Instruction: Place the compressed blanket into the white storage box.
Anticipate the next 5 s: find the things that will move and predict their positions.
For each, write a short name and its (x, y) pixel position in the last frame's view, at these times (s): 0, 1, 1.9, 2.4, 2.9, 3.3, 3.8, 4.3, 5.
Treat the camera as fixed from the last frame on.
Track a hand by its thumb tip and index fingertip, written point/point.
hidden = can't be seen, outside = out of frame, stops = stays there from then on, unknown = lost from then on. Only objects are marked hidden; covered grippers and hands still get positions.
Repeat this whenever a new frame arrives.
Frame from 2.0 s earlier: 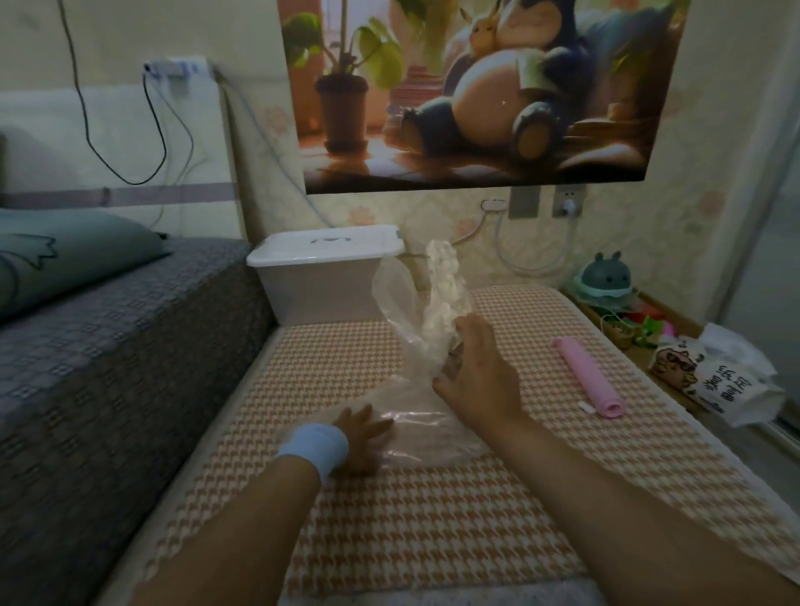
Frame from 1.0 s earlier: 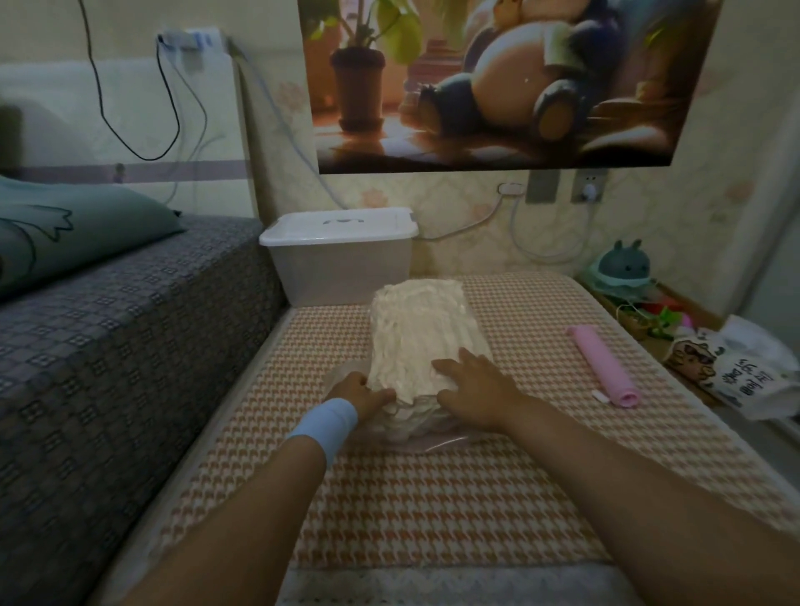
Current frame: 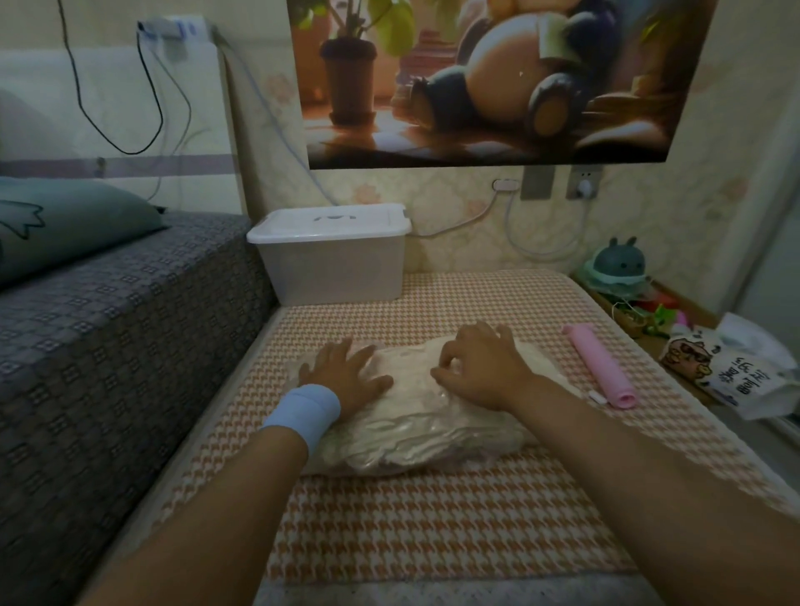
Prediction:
cream blanket in clear vacuum bag: (428, 409) (433, 425) stops
translucent white storage box: (335, 265) (335, 265) (367, 292) (412, 320) (417, 334) (423, 339) (417, 337) (423, 331) (450, 339)
white box lid with grey handle: (331, 222) (331, 222) (358, 236) (404, 250) (401, 259) (402, 261) (402, 261) (423, 258) (450, 266)
left hand: (389, 377)/(369, 346) (369, 256)/(367, 241) (384, 267)/(384, 245) (450, 270)/(434, 268) (464, 293)/(439, 260) (469, 299)/(446, 264) (427, 288)/(432, 260) (423, 299)/(417, 274) (338, 275)/(328, 272)
right hand: (430, 369)/(436, 357) (402, 261)/(394, 236) (439, 273)/(425, 259) (477, 290)/(477, 288) (516, 255)/(513, 236) (523, 262)/(520, 240) (438, 304)/(442, 261) (452, 322)/(418, 266) (392, 344)/(373, 283)

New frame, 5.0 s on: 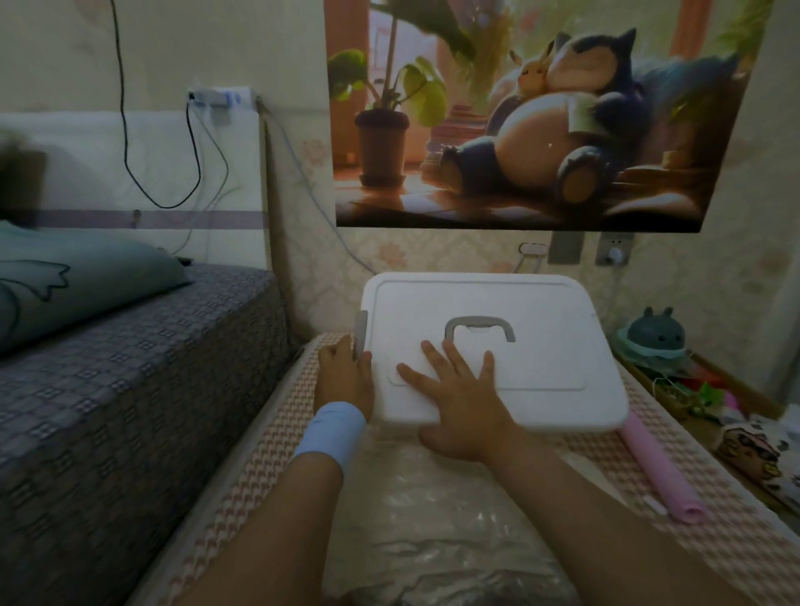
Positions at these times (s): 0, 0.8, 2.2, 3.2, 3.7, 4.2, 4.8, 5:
cream blanket in clear vacuum bag: (444, 531) (444, 531) (444, 531) (444, 531) (444, 531) (437, 515) (407, 544) (396, 549)
translucent white storage box: (488, 432) (475, 424) (432, 364) stops
white box lid with grey handle: (485, 344) (482, 335) (435, 305) (614, 314) (622, 383) (603, 398) stops
left hand: (364, 349)/(353, 343) (389, 353)/(359, 326) (428, 319)/(440, 308) (556, 371)/(550, 341) (562, 374)/(565, 348) (491, 450)/(476, 430) (451, 503)/(437, 471) (464, 581)/(444, 485)
right hand: (419, 430)/(402, 360) (431, 420)/(411, 355) (506, 347)/(508, 325) (625, 346)/(629, 315) (598, 408)/(577, 388) (576, 438)/(574, 426) (522, 507)/(554, 443) outside/(442, 482)

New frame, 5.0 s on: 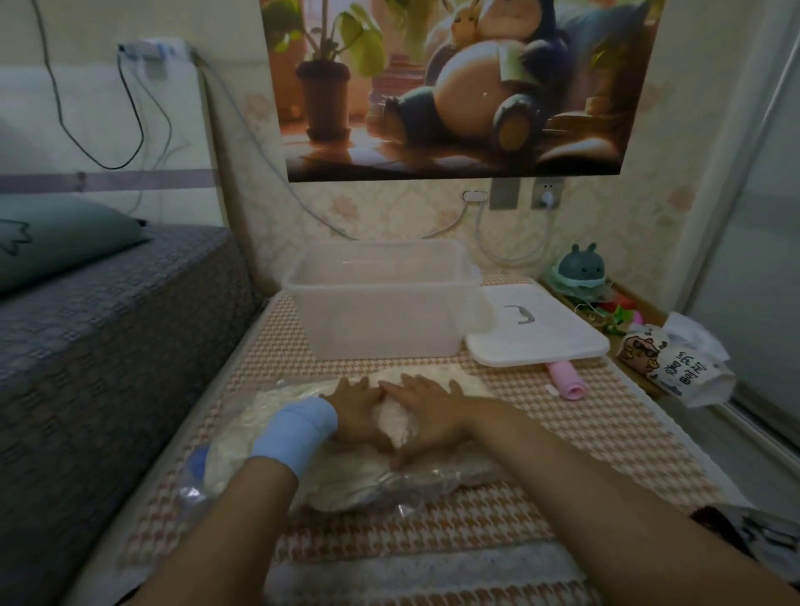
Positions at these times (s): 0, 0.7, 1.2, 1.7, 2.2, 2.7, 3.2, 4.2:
cream blanket in clear vacuum bag: (356, 446) (385, 423) (392, 454) (391, 441) (372, 238) outside (378, 119) (384, 235)
left hand: (396, 442)/(385, 384) (378, 369)/(378, 343) (358, 419)/(351, 415) (369, 396)/(368, 385) (331, 205)/(358, 215) outside (356, 114)/(367, 115) (358, 253)/(364, 226)
right hand: (386, 453)/(380, 378) (386, 389)/(376, 349) (399, 390)/(400, 357) (400, 389)/(392, 390) (403, 202)/(400, 227) outside (400, 132)/(400, 132) (408, 259)/(399, 215)

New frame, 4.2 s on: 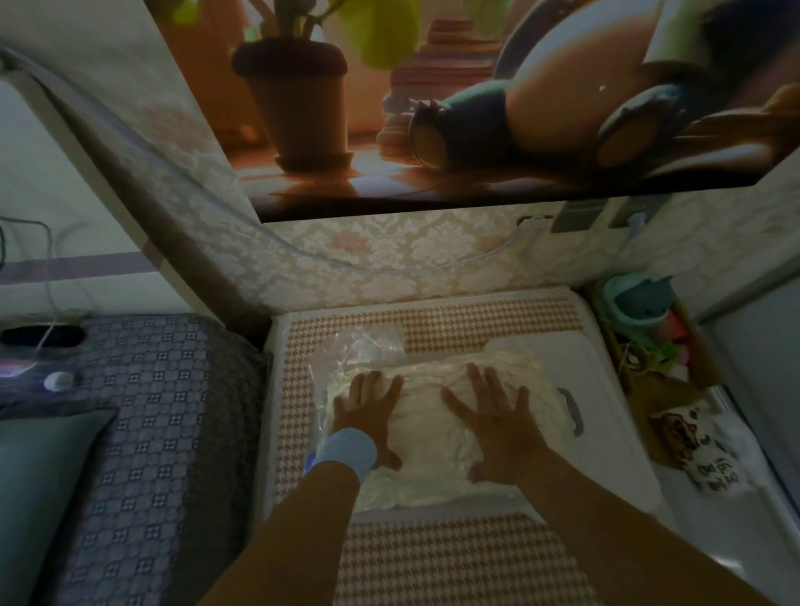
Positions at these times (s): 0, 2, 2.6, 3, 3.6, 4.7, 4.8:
white box lid with grey handle: (581, 419) (581, 419) (581, 419) (581, 419) (564, 424) (618, 338) (574, 346)
left hand: (401, 464)/(397, 376) (448, 452)/(457, 394) (411, 471)/(421, 401) (427, 436)/(421, 409) (601, 423)/(594, 407) (684, 412)/(665, 361) (676, 382)/(654, 344)
right hand: (465, 474)/(448, 383) (476, 458)/(468, 397) (446, 465)/(436, 398) (445, 454)/(436, 407) (636, 457)/(626, 436) (764, 406)/(744, 412) (737, 392)/(720, 392)

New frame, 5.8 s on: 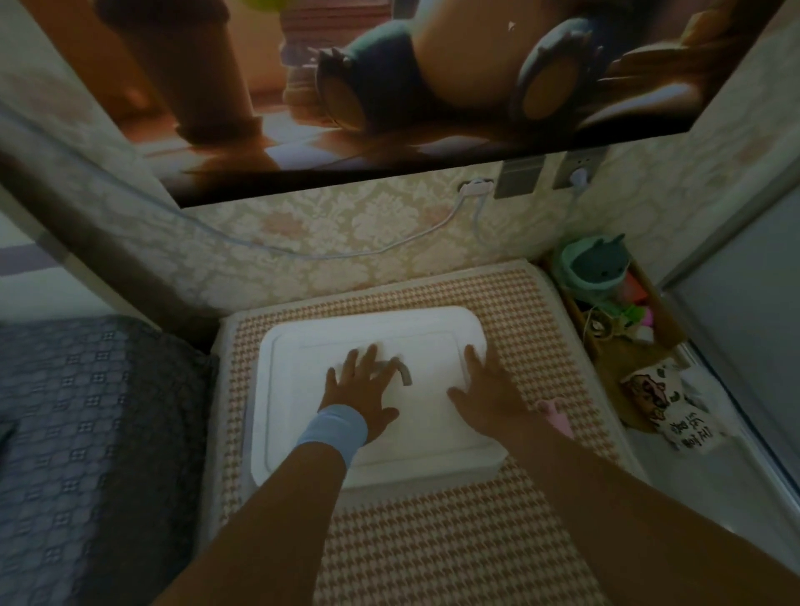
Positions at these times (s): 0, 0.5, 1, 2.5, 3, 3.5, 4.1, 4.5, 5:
translucent white storage box: (372, 450) (372, 450) (372, 450) (372, 450) (372, 450) (372, 450) (364, 448) (283, 410) (256, 357)
white box lid with grey handle: (372, 394) (381, 387) (378, 410) (365, 410) (383, 407) (386, 405) (372, 403) (293, 368) (263, 315)
left hand: (396, 408)/(394, 355) (375, 397)/(360, 343) (293, 433)/(247, 404) (391, 419)/(395, 383) (284, 432)/(225, 400) (242, 435)/(240, 392) (346, 506)/(348, 411) (266, 456)/(262, 381) (228, 383)/(222, 336)
right hand: (452, 386)/(472, 345) (452, 373)/(475, 339) (433, 409)/(464, 358) (452, 405)/(459, 360) (306, 480)/(306, 409) (306, 481)/(306, 409) (430, 497)/(434, 400) (346, 441)/(355, 361) (301, 369)/(322, 301)

